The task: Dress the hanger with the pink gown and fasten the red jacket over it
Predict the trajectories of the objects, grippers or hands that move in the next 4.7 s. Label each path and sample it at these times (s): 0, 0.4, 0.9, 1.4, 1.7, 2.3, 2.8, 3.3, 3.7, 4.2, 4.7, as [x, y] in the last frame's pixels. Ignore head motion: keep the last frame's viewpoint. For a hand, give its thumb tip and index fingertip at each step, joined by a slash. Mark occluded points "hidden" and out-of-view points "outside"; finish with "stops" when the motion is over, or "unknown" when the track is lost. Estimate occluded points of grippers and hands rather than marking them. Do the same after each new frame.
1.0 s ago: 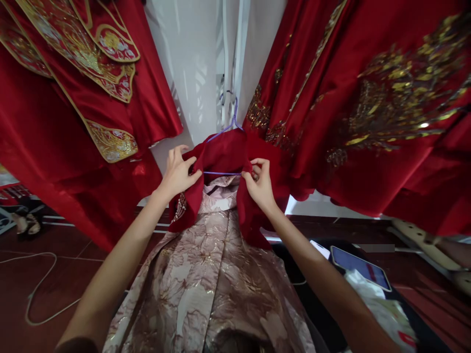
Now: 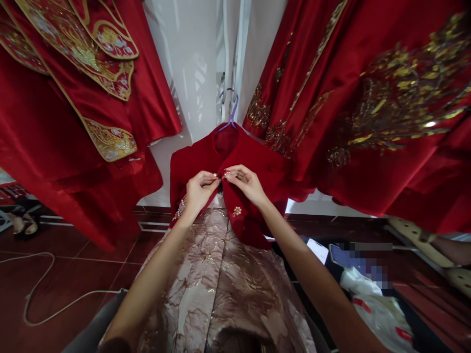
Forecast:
left hand: [221, 181]/[216, 179] [223, 184]/[225, 181] [226, 183]/[226, 183] [224, 184]/[229, 180] [212, 216]/[214, 200] [240, 205]/[238, 198] [229, 208]/[227, 206] [220, 204]/[223, 199] [191, 195]/[182, 187] [197, 196]/[194, 191] [196, 193]/[195, 189]
right hand: [229, 178]/[227, 172] [228, 179]/[227, 172] [229, 181]/[228, 169] [227, 195]/[235, 166] [237, 203]/[241, 189] [257, 189]/[249, 196] [238, 204]/[234, 193] [224, 210]/[220, 200] [227, 206]/[227, 200] [204, 193]/[206, 190] [202, 190]/[203, 188]

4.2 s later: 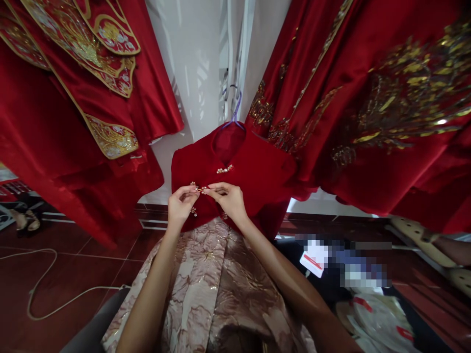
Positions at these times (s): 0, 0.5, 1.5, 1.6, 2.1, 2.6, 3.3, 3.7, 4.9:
left hand: [199, 194]/[196, 190] [198, 191]/[197, 187] [204, 216]/[189, 214] [203, 215]/[189, 212] [186, 211]/[186, 208] [216, 226]/[210, 218] [214, 222]/[209, 214] stops
right hand: [206, 191]/[208, 188] [204, 188]/[205, 186] [232, 210]/[227, 209] [227, 213]/[225, 207] [225, 219]/[230, 215] [218, 224]/[219, 220] [219, 217]/[211, 208] [219, 216]/[211, 208] [225, 212]/[219, 209]

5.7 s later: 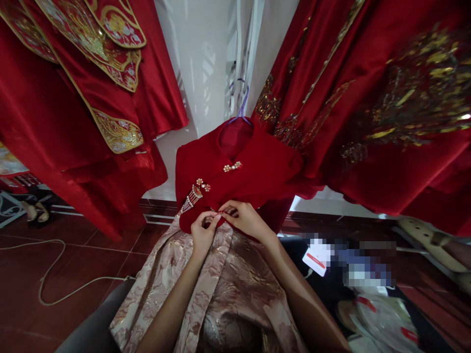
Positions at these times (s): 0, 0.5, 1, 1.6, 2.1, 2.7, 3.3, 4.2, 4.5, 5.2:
red jacket with flower clasps: [235, 179] [235, 180] [235, 179] [239, 180] [239, 179] [238, 179] [238, 177] [240, 152] [241, 149] [227, 176]
pink brocade gown: [218, 281] [218, 281] [218, 281] [218, 281] [218, 281] [218, 281] [218, 281] [218, 281] [218, 281] [221, 258]
left hand: [219, 218]/[217, 215] [203, 187]/[205, 187] [205, 186]/[209, 184] [239, 172]/[235, 169] [241, 171]/[238, 172] [239, 174]/[238, 173] [215, 159]/[218, 142] [192, 152]/[190, 138] [177, 147]/[174, 139] [186, 166]/[190, 161]
right hand: [224, 216]/[219, 212] [234, 215]/[232, 214] [233, 219]/[230, 217] [262, 227]/[259, 226] [256, 214]/[252, 211] [252, 212]/[248, 209] [237, 147]/[230, 147] [288, 153]/[294, 138] [298, 144]/[295, 132] [293, 142]/[286, 139]

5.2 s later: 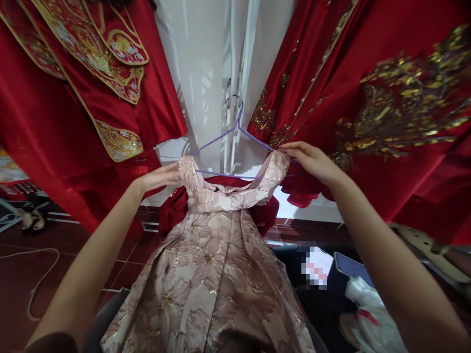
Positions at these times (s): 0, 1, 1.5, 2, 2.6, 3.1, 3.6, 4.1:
left hand: [184, 175]/[188, 169] [184, 176]/[187, 177] [224, 185]/[224, 190] [236, 188]/[235, 195] [222, 172]/[227, 175] [174, 169]/[176, 170] [182, 154]/[185, 156] [183, 200]/[183, 184]
right hand: [286, 152]/[280, 149] [290, 186]/[290, 187] [294, 186]/[293, 185] [284, 155]/[280, 154] [273, 148]/[272, 150] [275, 145]/[275, 148] [273, 148]/[273, 150] [270, 149]/[271, 150]

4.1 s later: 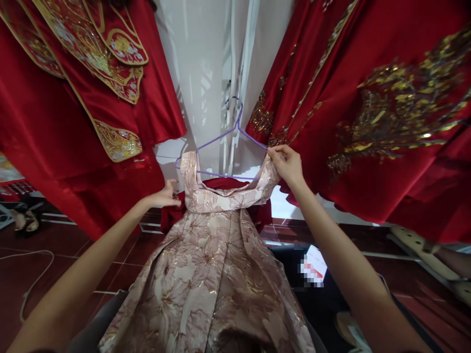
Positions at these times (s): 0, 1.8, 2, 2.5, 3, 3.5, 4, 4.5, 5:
red jacket with flower clasps: [222, 184] [212, 176] [211, 173] [231, 167] [234, 169] [230, 171] [230, 182] stops
left hand: [182, 200]/[182, 184] [213, 152]/[206, 157] [211, 153]/[205, 157] [208, 154]/[204, 155] [210, 156]/[206, 157] [211, 166]/[207, 160] [222, 182]/[223, 178] [222, 185]/[220, 183] [226, 186]/[226, 186]

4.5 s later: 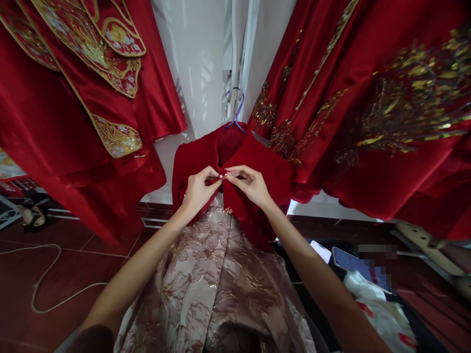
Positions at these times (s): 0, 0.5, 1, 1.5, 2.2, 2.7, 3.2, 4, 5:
left hand: [222, 181]/[221, 179] [227, 182]/[227, 182] [227, 181]/[228, 181] [229, 182]/[232, 180] [215, 207]/[215, 208] [229, 192]/[235, 196] [220, 200]/[214, 201] [208, 196]/[206, 193] [199, 188]/[197, 182]
right hand: [230, 179]/[227, 171] [233, 177]/[231, 166] [233, 180]/[230, 164] [232, 180]/[229, 164] [241, 204]/[238, 210] [252, 195]/[241, 205] [239, 206]/[234, 198] [222, 205]/[219, 196] [204, 184]/[204, 179]

